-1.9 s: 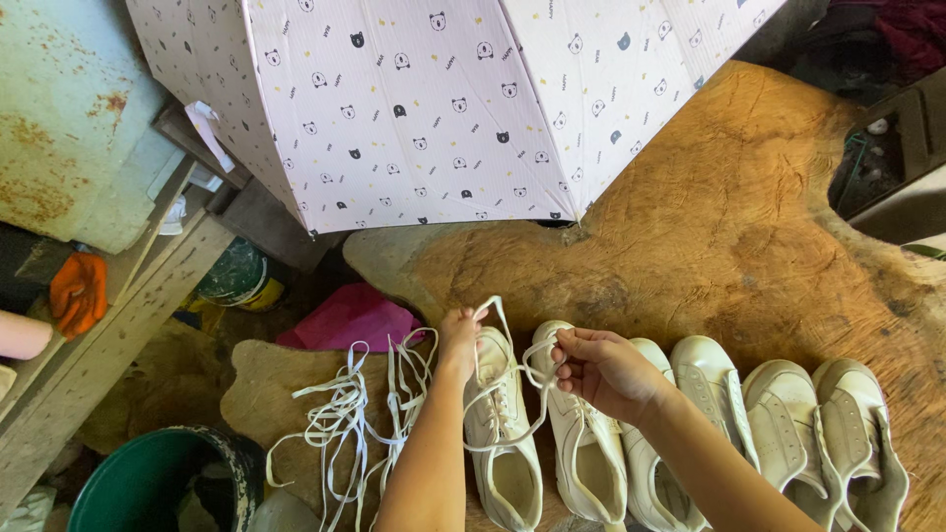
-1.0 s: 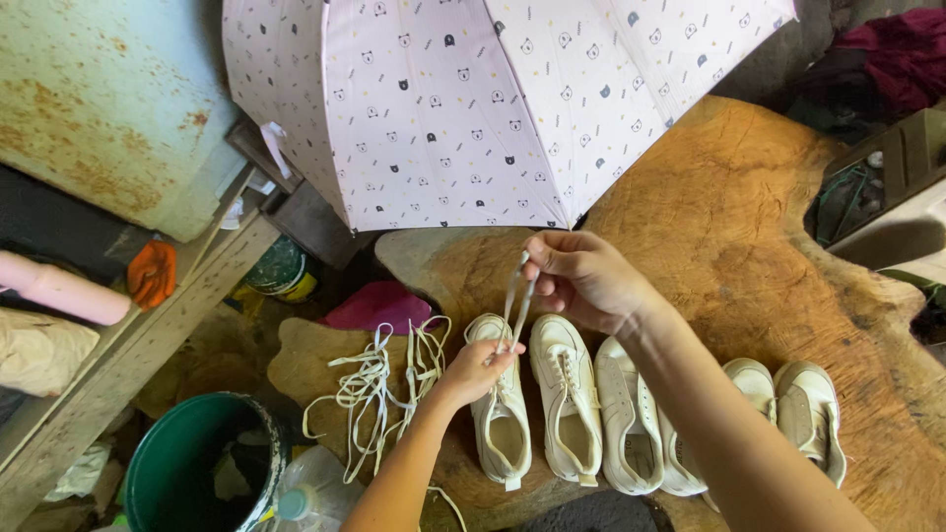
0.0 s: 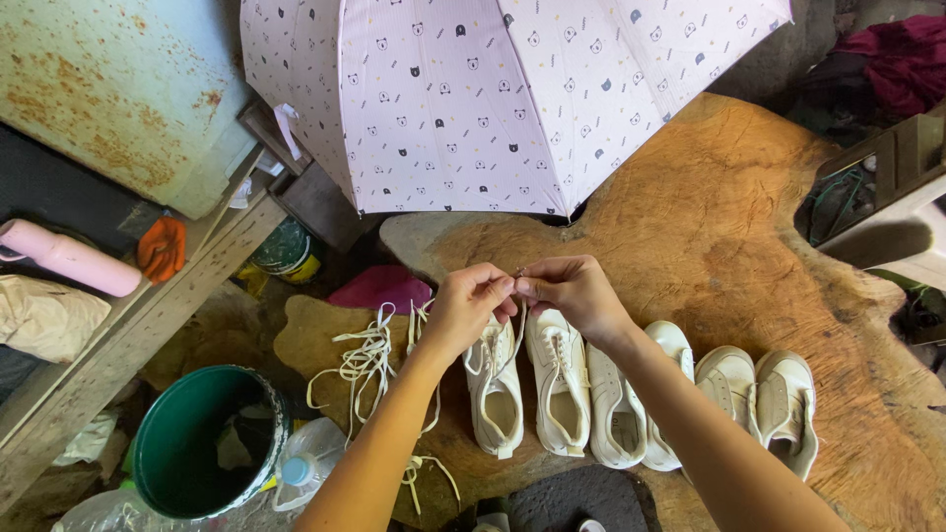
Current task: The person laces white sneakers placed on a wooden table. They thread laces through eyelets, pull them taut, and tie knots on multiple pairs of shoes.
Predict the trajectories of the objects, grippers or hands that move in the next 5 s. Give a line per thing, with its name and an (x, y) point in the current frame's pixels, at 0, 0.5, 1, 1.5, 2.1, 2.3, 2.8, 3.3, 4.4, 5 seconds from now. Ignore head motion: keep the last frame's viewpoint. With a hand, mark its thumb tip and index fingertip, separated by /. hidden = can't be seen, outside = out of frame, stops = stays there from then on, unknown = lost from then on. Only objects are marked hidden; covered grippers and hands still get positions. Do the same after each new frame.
white shoelace: (517, 328) (519, 297) (562, 273) (555, 247) (580, 344) (577, 325) (557, 273) (597, 262) (601, 183) (503, 336)
left hand: (512, 281)/(516, 290) (534, 322)/(518, 329) (509, 366)/(498, 335) (504, 377)/(499, 365) (514, 336)/(504, 320) (516, 350)/(510, 325) (538, 404)/(520, 363) (520, 394)/(515, 371) (592, 224)/(587, 216) (350, 244)/(357, 238)
right hand: (521, 283)/(515, 281) (535, 260)/(532, 273) (631, 184)/(625, 202) (633, 159)/(635, 169) (652, 257)/(646, 266) (641, 251)/(634, 261) (633, 207)/(626, 220) (733, 184)/(750, 181) (644, 134)/(639, 132) (772, 198)/(766, 207)

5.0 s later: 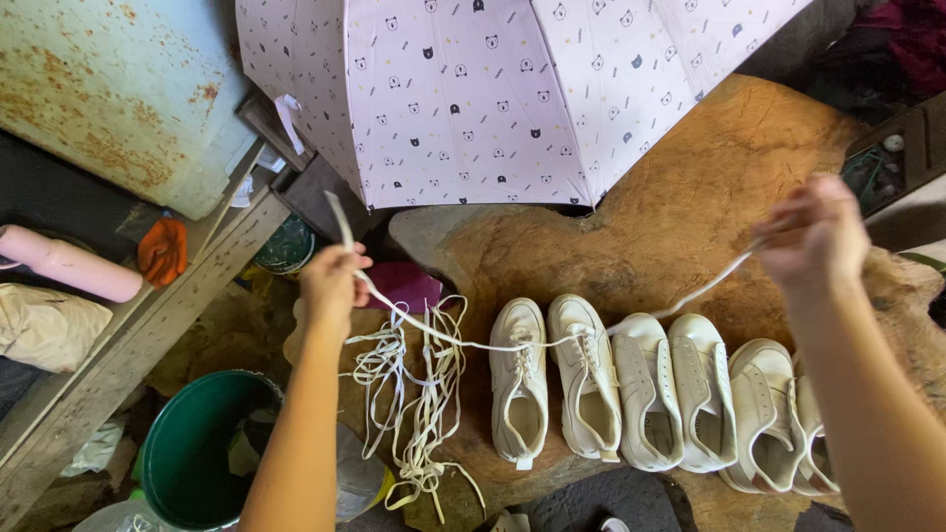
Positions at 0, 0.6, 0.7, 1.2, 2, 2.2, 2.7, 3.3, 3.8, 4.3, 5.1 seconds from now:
left hand: (358, 252)/(365, 245) (467, 295)/(469, 299) (464, 292)/(466, 298) (500, 321)/(498, 336) (508, 356)/(509, 356) (499, 350)/(504, 351) (503, 354)/(508, 352) (505, 344)/(512, 345) (506, 353)/(507, 355) (509, 349)/(515, 352) (515, 352)/(515, 354)
right hand: (819, 187)/(813, 197) (549, 346)/(546, 347) (543, 355)/(540, 354) (551, 367)/(529, 367) (538, 359)/(522, 344) (538, 357)/(529, 346) stops

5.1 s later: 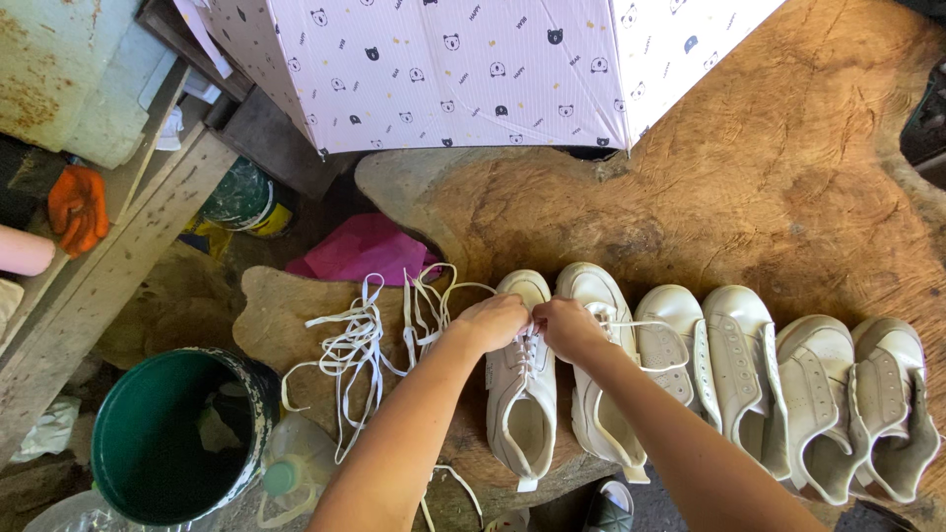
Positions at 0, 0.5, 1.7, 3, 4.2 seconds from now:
left hand: (515, 327)/(515, 329) (520, 337)/(524, 338) (510, 350)/(530, 342) (505, 323)/(506, 323) (514, 316)/(516, 317)
right hand: (544, 327)/(536, 325) (540, 329)/(532, 328) (537, 335)/(533, 331) (523, 351)/(525, 342) (519, 325)/(512, 322)

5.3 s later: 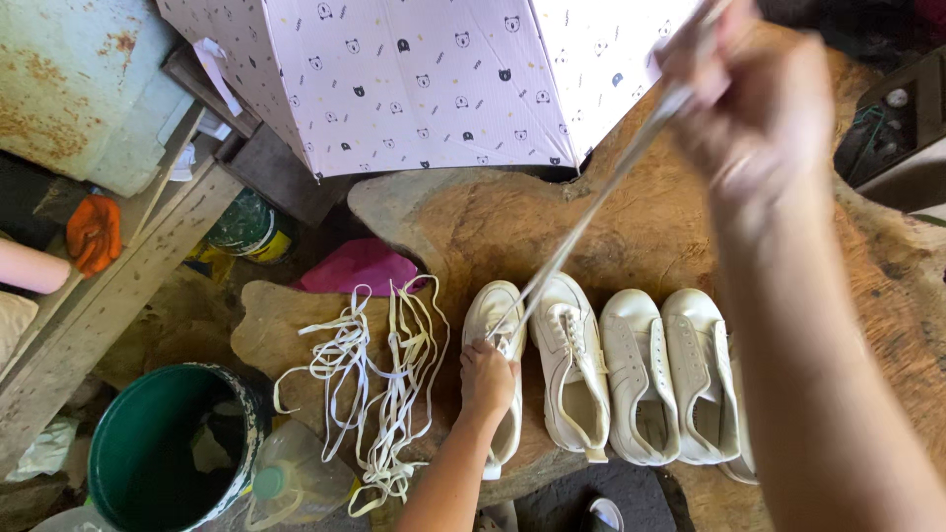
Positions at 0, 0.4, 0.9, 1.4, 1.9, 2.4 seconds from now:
white shoelace: (584, 225) (553, 321) (521, 316) (532, 309) (517, 304) (517, 292)
left hand: (515, 365)/(474, 344) (507, 313)/(507, 320) (501, 330)/(497, 335) (508, 324)/(499, 338) (497, 291)/(487, 279) (488, 254)/(495, 257)
right hand: (707, 39)/(718, 23) (610, 208)/(600, 197) (546, 275)/(538, 282) (496, 385)/(496, 388) (522, 334)/(514, 335) (520, 253)/(511, 248)

